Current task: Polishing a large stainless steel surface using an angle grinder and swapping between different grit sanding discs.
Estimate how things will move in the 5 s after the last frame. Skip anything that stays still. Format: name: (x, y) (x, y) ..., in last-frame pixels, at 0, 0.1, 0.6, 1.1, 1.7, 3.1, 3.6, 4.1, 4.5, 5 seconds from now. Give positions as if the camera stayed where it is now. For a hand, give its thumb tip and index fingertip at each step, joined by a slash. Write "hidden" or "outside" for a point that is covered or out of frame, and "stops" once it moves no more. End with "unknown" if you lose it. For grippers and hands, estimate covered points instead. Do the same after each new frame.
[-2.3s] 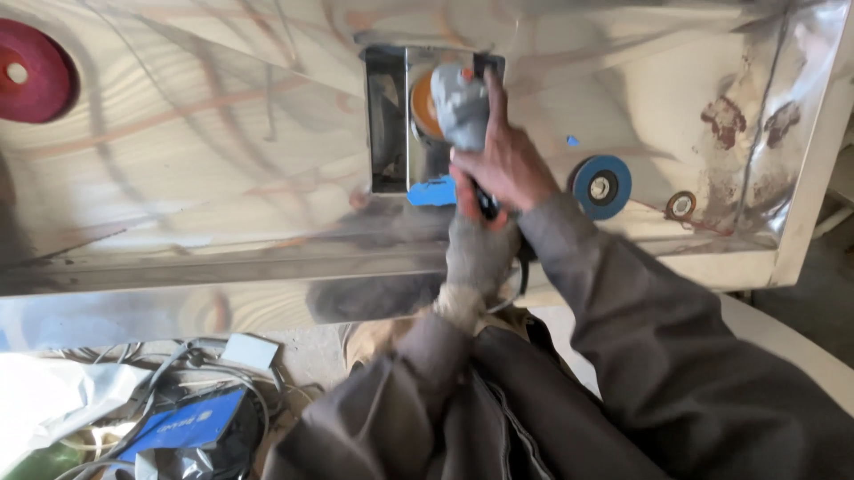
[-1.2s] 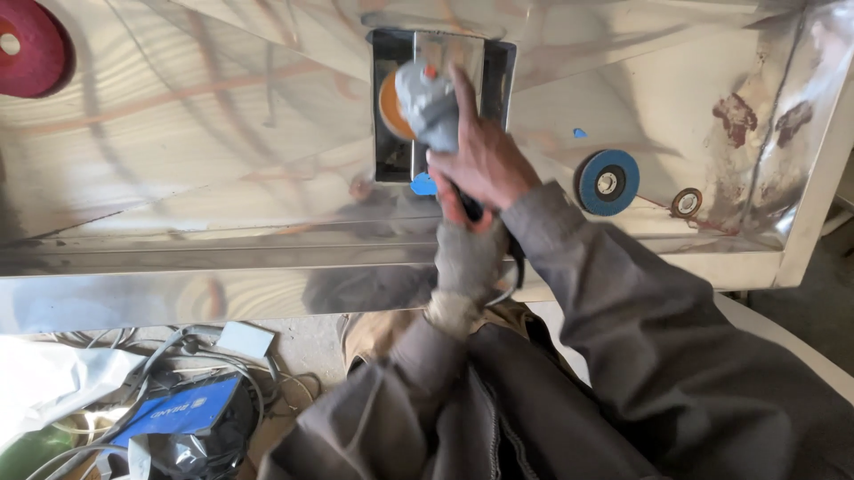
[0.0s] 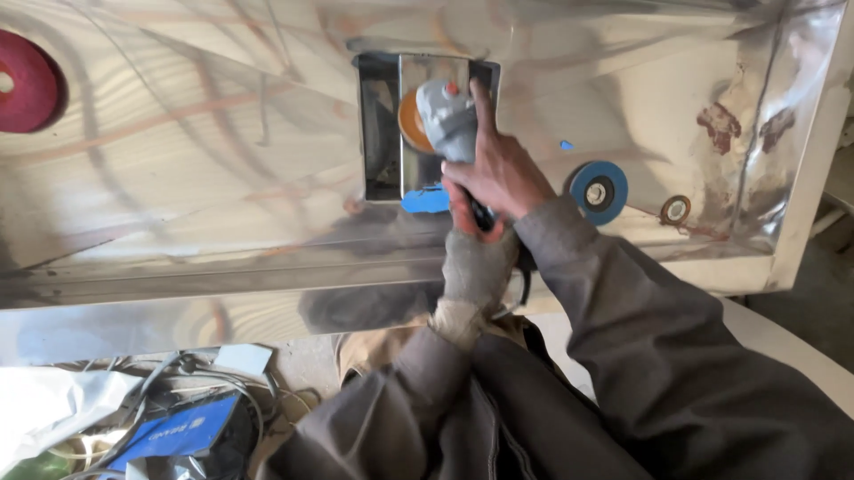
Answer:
grey angle grinder with orange disc: (454, 136) (452, 97) (465, 136) (495, 110) (510, 239) (448, 234) (406, 232) (495, 228) (436, 236) (422, 225)
left hand: (511, 215)/(439, 174) (499, 191)/(439, 147) (507, 212)/(462, 166) (540, 197)/(478, 153) (563, 320)/(520, 279) (458, 293)/(471, 269) (440, 315)/(434, 281) (475, 282)/(487, 272) (464, 325)/(455, 295) (481, 291)/(480, 266)
right hand: (448, 168)/(477, 82) (446, 138)/(477, 53) (456, 156)/(492, 73) (473, 141)/(521, 66) (501, 263)/(530, 194) (430, 275)/(467, 209) (399, 274)/(431, 204) (477, 259)/(524, 208) (421, 268)/(463, 206) (410, 260)/(452, 197)

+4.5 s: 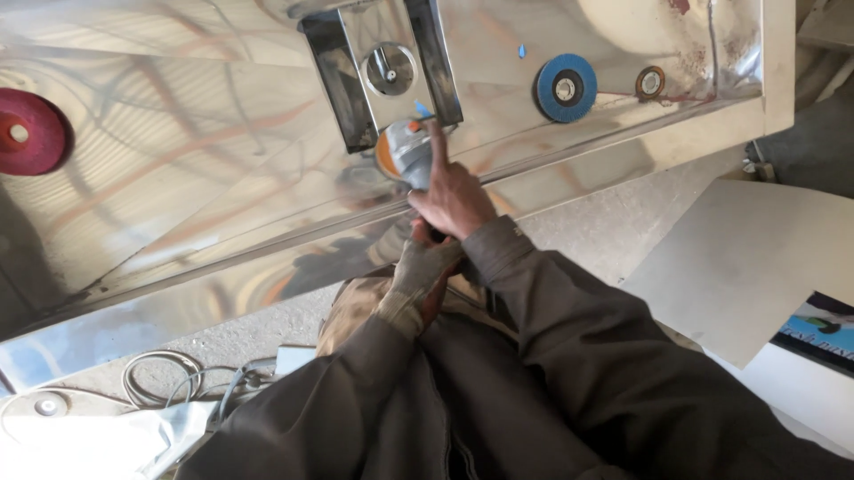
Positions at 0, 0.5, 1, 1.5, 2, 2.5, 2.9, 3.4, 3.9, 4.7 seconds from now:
grey angle grinder with orange disc: (416, 163) (401, 155) (448, 141) (452, 135) (382, 144) (408, 132) (449, 118) (404, 123) (396, 137) (386, 145)
left hand: (468, 240)/(454, 218) (474, 203)/(468, 183) (480, 225)/(465, 189) (474, 204)/(459, 179) (454, 249)/(421, 198) (453, 220)/(436, 177) (475, 205)/(462, 156) (452, 215)/(440, 174) (446, 224)/(432, 192) (456, 225)/(441, 196)
right hand: (409, 192)/(429, 124) (397, 188)/(417, 118) (441, 169)/(474, 105) (441, 167)/(472, 102) (384, 180)/(399, 107) (402, 163)/(435, 92) (439, 147)/(477, 82) (397, 156)/(428, 83) (395, 167)/(421, 95) (391, 179)/(406, 108)

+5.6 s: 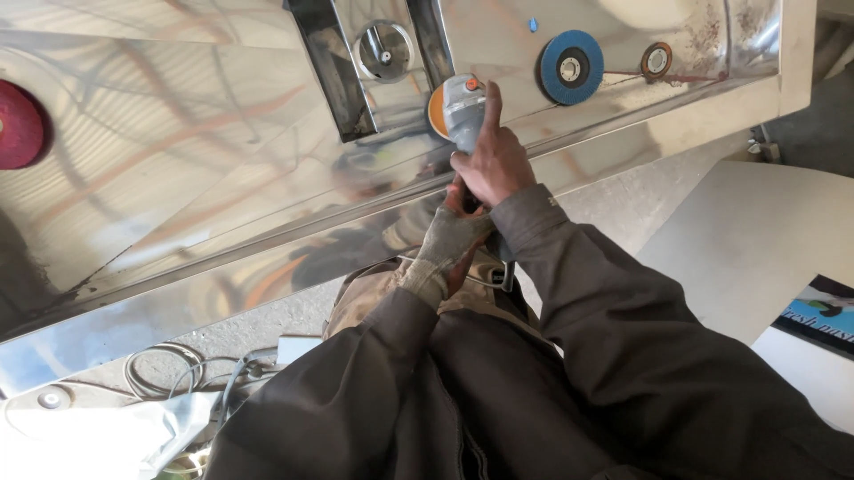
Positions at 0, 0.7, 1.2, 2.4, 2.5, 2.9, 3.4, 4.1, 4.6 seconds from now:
grey angle grinder with orange disc: (464, 124) (447, 131) (460, 138) (465, 140) (459, 142) (422, 156) (381, 166) (373, 172) (481, 138)
left hand: (496, 211)/(474, 158) (494, 216)/(473, 183) (509, 213)/(483, 174) (510, 229)/(496, 200) (504, 224)/(493, 203) (480, 230)/(468, 212) (468, 248)/(456, 223) (457, 263)/(435, 227) (525, 221)/(509, 197)
right hand: (456, 155)/(491, 84) (442, 166)/(467, 93) (454, 168)/(479, 98) (456, 175)/(477, 104) (455, 173)/(473, 105) (423, 191)/(430, 116) (394, 201)/(396, 125) (386, 204)/(385, 130) (476, 172)/(499, 97)

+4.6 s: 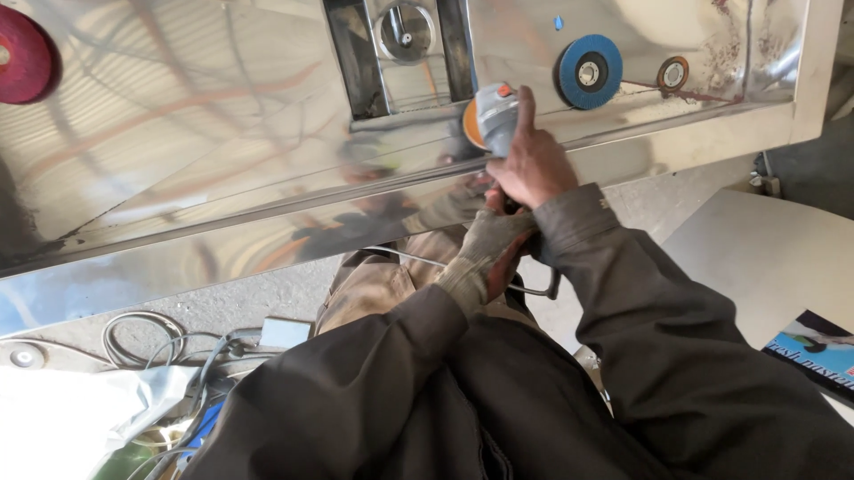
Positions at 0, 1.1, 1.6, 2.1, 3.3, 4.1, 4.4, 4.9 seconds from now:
grey angle grinder with orange disc: (499, 131) (376, 163) (470, 131) (457, 139) (375, 150) (401, 136) (468, 113) (476, 94)
left hand: (536, 217)/(521, 193) (451, 277)/(432, 231) (511, 223)/(498, 199) (508, 242)/(492, 209) (467, 234)/(455, 214) (474, 219)/(444, 187) (504, 207)/(463, 163) (507, 184)/(468, 145)
right hand: (490, 165)/(521, 91) (385, 201)/(396, 127) (463, 167)/(495, 93) (450, 175)/(473, 103) (389, 194)/(402, 114) (404, 171)/(425, 97) (457, 147)/(496, 82) (456, 131)/(498, 60)

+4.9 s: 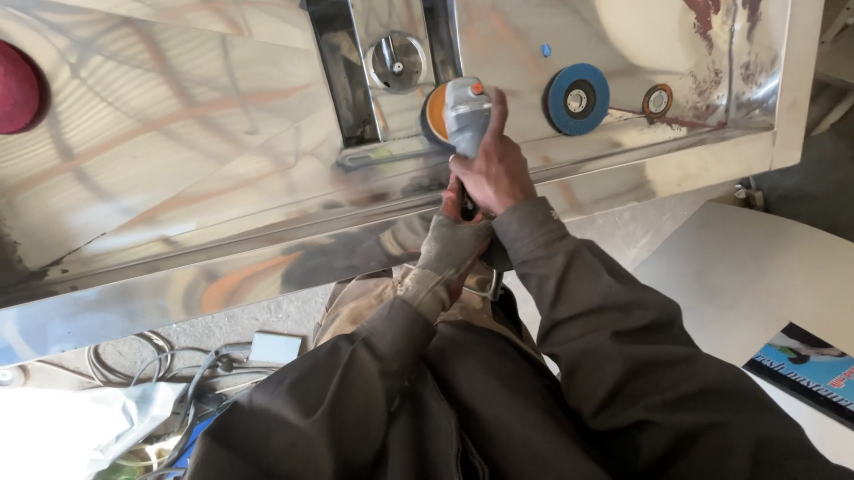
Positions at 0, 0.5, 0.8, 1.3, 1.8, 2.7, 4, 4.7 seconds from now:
grey angle grinder with orange disc: (467, 127) (435, 131) (452, 82) (445, 45) (388, 27) (375, 8) (317, 9) (319, 4)
left hand: (498, 216)/(459, 175) (481, 204)/(433, 166) (490, 176)/(440, 134) (486, 141)/(439, 98) (460, 113)/(429, 70) (422, 100)/(392, 54) (380, 89)/(337, 64) (381, 94)/(345, 64)
right hand: (448, 162)/(489, 94) (432, 157)/(461, 77) (445, 122)/(480, 45) (441, 89)/(472, 4) (400, 76)/outside (385, 46)/outside (335, 52)/outside (335, 57)/outside

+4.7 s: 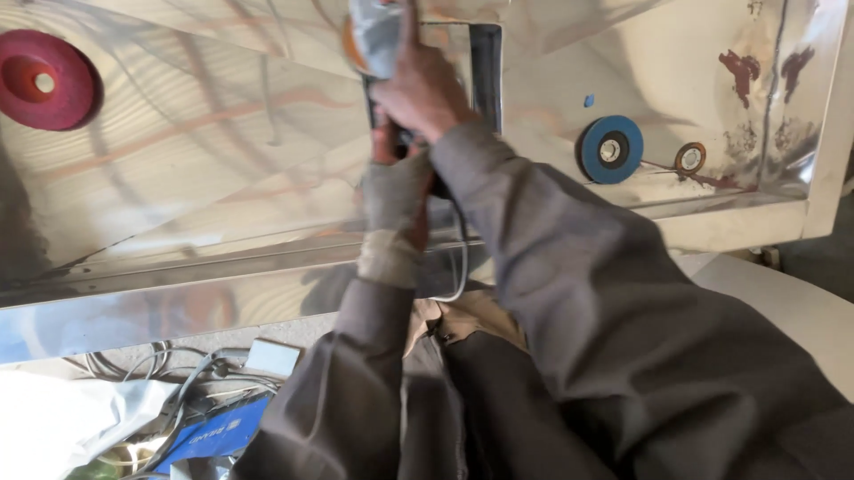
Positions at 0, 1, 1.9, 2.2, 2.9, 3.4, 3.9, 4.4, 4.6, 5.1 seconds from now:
grey angle grinder with orange disc: (382, 43) (492, 67) (437, 96) (437, 116) (432, 157) (501, 154) (509, 137) (484, 64) (450, 60) (504, 185)
left hand: (433, 133)/(399, 100) (517, 165)/(477, 122) (483, 186)/(441, 150) (487, 209)/(444, 174) (484, 252)/(429, 213) (534, 243)/(488, 199) (533, 220)/(489, 180) (514, 139)/(476, 111) (494, 140)/(454, 111) (539, 270)/(506, 223)
right hand: (389, 92)/outside (475, 105)/(528, 23) (435, 132)/(466, 50) (441, 156)/(465, 72) (422, 200)/(448, 123) (487, 183)/(528, 115) (492, 163)/(536, 96) (470, 95)/(507, 11) (454, 98)/(480, 5) (490, 216)/(526, 139)

